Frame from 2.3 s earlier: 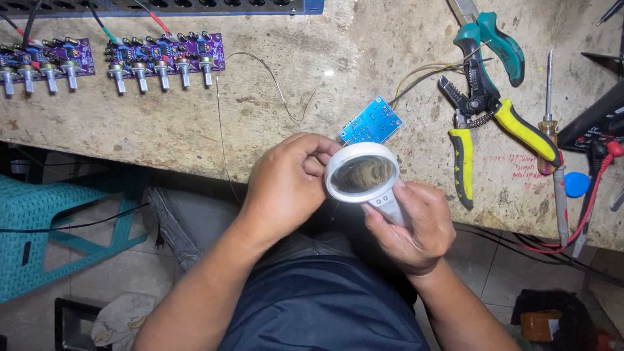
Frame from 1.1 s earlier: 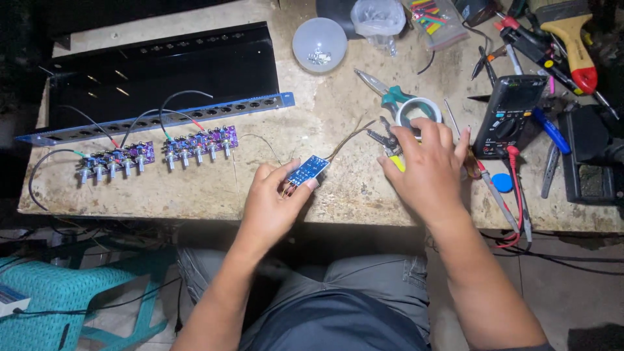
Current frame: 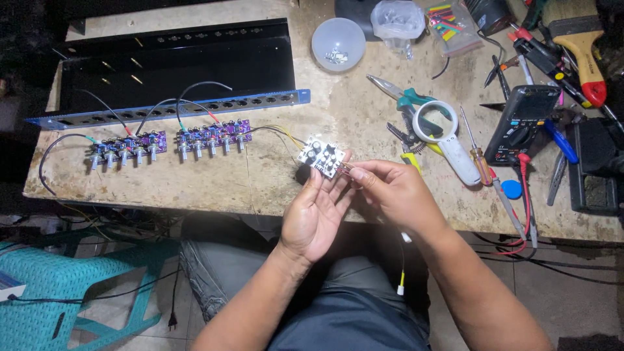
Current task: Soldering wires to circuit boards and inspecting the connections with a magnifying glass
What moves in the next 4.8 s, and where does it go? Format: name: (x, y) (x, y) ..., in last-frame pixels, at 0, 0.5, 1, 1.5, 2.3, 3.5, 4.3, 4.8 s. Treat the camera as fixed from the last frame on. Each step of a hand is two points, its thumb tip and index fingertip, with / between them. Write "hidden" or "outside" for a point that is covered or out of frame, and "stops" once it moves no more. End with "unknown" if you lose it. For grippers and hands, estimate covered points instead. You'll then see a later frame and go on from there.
small circuit board with wires: (323, 157) (339, 170) (354, 188) hidden hidden hidden hidden hidden
left hand: (318, 168)/(338, 155) (361, 191)/(362, 163) (360, 198)/(355, 187) (363, 193)/(357, 196) (360, 179)/(353, 182) (353, 174)/(351, 167) (354, 188)/(354, 181) (358, 182)/(356, 184)
right hand: (357, 171)/(350, 167) (368, 178)/(362, 175) (374, 186)/(370, 182) (383, 190)/(378, 182) (397, 177)/(392, 180) (406, 189)/(400, 169) (414, 181)/(410, 163) (412, 184)/(405, 173)

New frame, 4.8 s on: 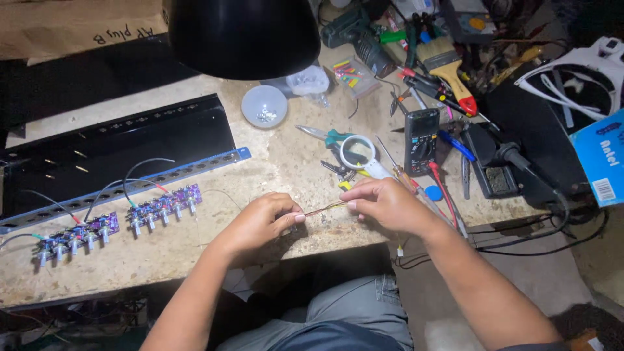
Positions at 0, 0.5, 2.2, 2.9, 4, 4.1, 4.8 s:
clear plastic bag of zip ties with blue label: hidden outside outside (276, 144) (265, 140) (253, 140) (269, 136)
left hand: (301, 216)/(300, 218) (285, 194)/(281, 202) (310, 186)/(306, 185) (271, 160)/(266, 161) (274, 139)/(260, 130) (257, 137)/(248, 132) (281, 137)/(275, 135)
right hand: (348, 207)/(341, 199) (323, 173)/(320, 176) outside (280, 124)/(276, 117) (294, 144)/(291, 138) (301, 144)/(293, 144) (300, 156)/(299, 157)

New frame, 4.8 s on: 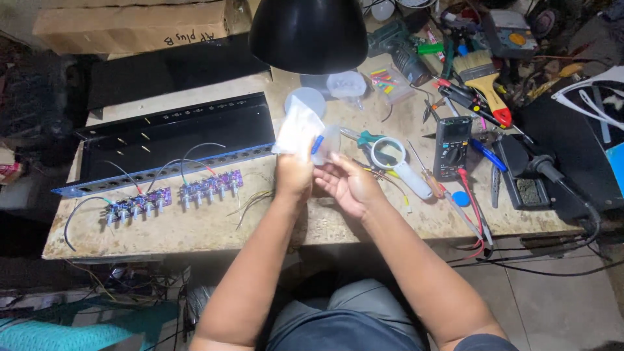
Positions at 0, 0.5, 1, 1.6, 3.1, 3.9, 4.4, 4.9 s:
clear plastic bag of zip ties with blue label: (306, 135) (305, 139) (292, 136) (293, 139) (413, 109) stops
small white zip tie: hidden hidden hidden (328, 157) (410, 209) (346, 219) (345, 236) (330, 202)
left hand: (318, 135)/(313, 133) (343, 141)/(330, 145) (329, 132)/(322, 140) (326, 134)/(323, 146) (401, 211)/(399, 210) (345, 217)/(336, 203) (316, 192)/(312, 186) (324, 199)/(323, 193)
right hand: (333, 156)/(331, 156) (344, 151)/(341, 153) (335, 157)/(333, 158) (340, 154)/(337, 155) (425, 205)/(426, 208) (351, 233)/(348, 230) (347, 239)/(347, 238) (332, 205)/(331, 200)

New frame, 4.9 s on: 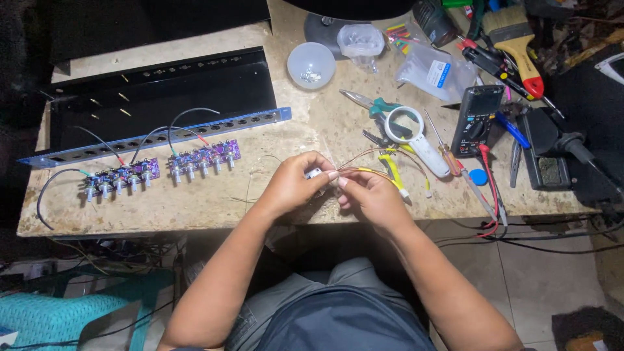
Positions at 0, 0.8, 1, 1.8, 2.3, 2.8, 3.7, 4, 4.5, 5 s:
small circuit board with wires: (314, 175) (325, 179) stops
small white zip tie: (337, 177) (335, 165) (333, 160) (337, 162) (341, 163) (338, 166) hidden hidden (339, 171) hidden
left hand: (332, 175)/(331, 168) (330, 160)/(334, 155) (334, 162)/(337, 153) (332, 162)/(340, 157) (334, 166)/(342, 158) (336, 177)/(337, 157) (340, 175)/(331, 172) (339, 175)/(334, 173) (341, 181)/(335, 165) (338, 178)/(337, 174)
right hand: (339, 180)/(338, 174) (338, 169)/(339, 164) (336, 167)/(336, 163) (339, 168)/(336, 168) (340, 167)/(342, 164) (341, 168)/(345, 162) (335, 172)/(338, 168) (334, 170)/(340, 170) (344, 158)/(347, 159) (342, 168)/(341, 164)

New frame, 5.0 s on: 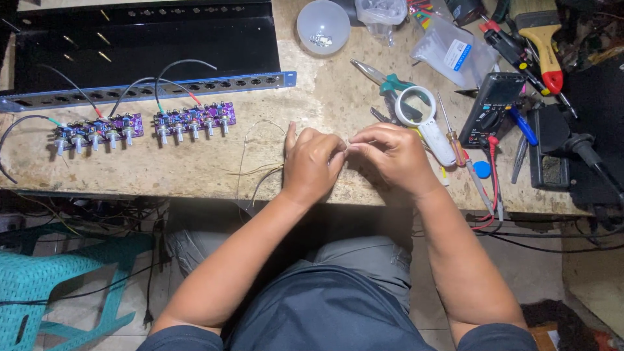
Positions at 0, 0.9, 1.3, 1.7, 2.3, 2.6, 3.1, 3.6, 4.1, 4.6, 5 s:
small circuit board with wires: (333, 157) (333, 157) hidden hidden hidden hidden hidden (322, 149) hidden hidden hidden
blue-handled flush cutters: (522, 125) (522, 125) (522, 125) (522, 125) (522, 125) (522, 125) (510, 108) (470, 119) (413, 135) (366, 156) (361, 155)
left hand: (343, 156)/(342, 151) (339, 158)/(339, 155) (343, 160)/(348, 147) (341, 160)/(352, 138) (348, 158)/(347, 153) (347, 157)/(346, 154) (349, 153)/(347, 149) (333, 163)/(332, 150) (337, 142)/(335, 139) stops
right hand: (351, 145)/(351, 140) (347, 150)/(347, 149) (408, 134)/(414, 114) (427, 139)/(438, 128) (531, 16)/(538, 25) (518, 63)/(520, 64) (523, 115)/(519, 117) unknown

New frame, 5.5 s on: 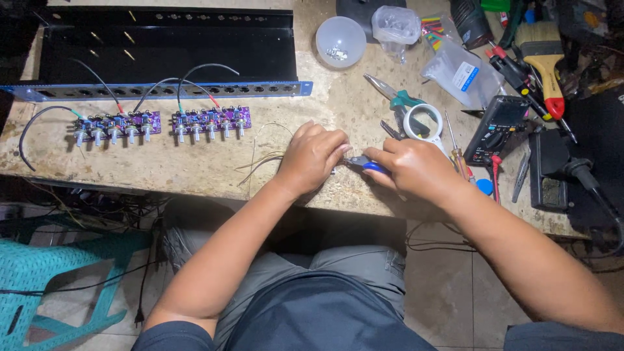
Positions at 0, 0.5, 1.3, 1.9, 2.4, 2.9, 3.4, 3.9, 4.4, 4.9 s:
small circuit board with wires: hidden (321, 161) (315, 160) (319, 142) (335, 142) (375, 141) (354, 146) stops
clear plastic bag of zip ties with blue label: (462, 74) (462, 74) (462, 74) (462, 74) (462, 74) (462, 74) (456, 77) (430, 61) (365, 79) (335, 80)
blue-handled flush cutters: (368, 164) (406, 87) (417, 92) stops
left hand: (347, 148)/(343, 147) (322, 236)/(311, 217) (274, 176)/(269, 149) (254, 153)/(244, 132) (300, 115)/(303, 116) (322, 120)/(320, 113) (290, 132)/(290, 116) (403, 115)/(401, 115) (391, 91)/(371, 103) (355, 85)/(335, 91)
right hand: (370, 170)/(368, 151) (398, 96)/(413, 72) (321, 184)/(330, 141) (329, 154)/(339, 118) (314, 164)/(334, 128) (416, 116)/(419, 102) (483, 80)/(488, 75) (473, 53)/(466, 57) (396, 89)/(373, 94) (395, 103)/(380, 110)

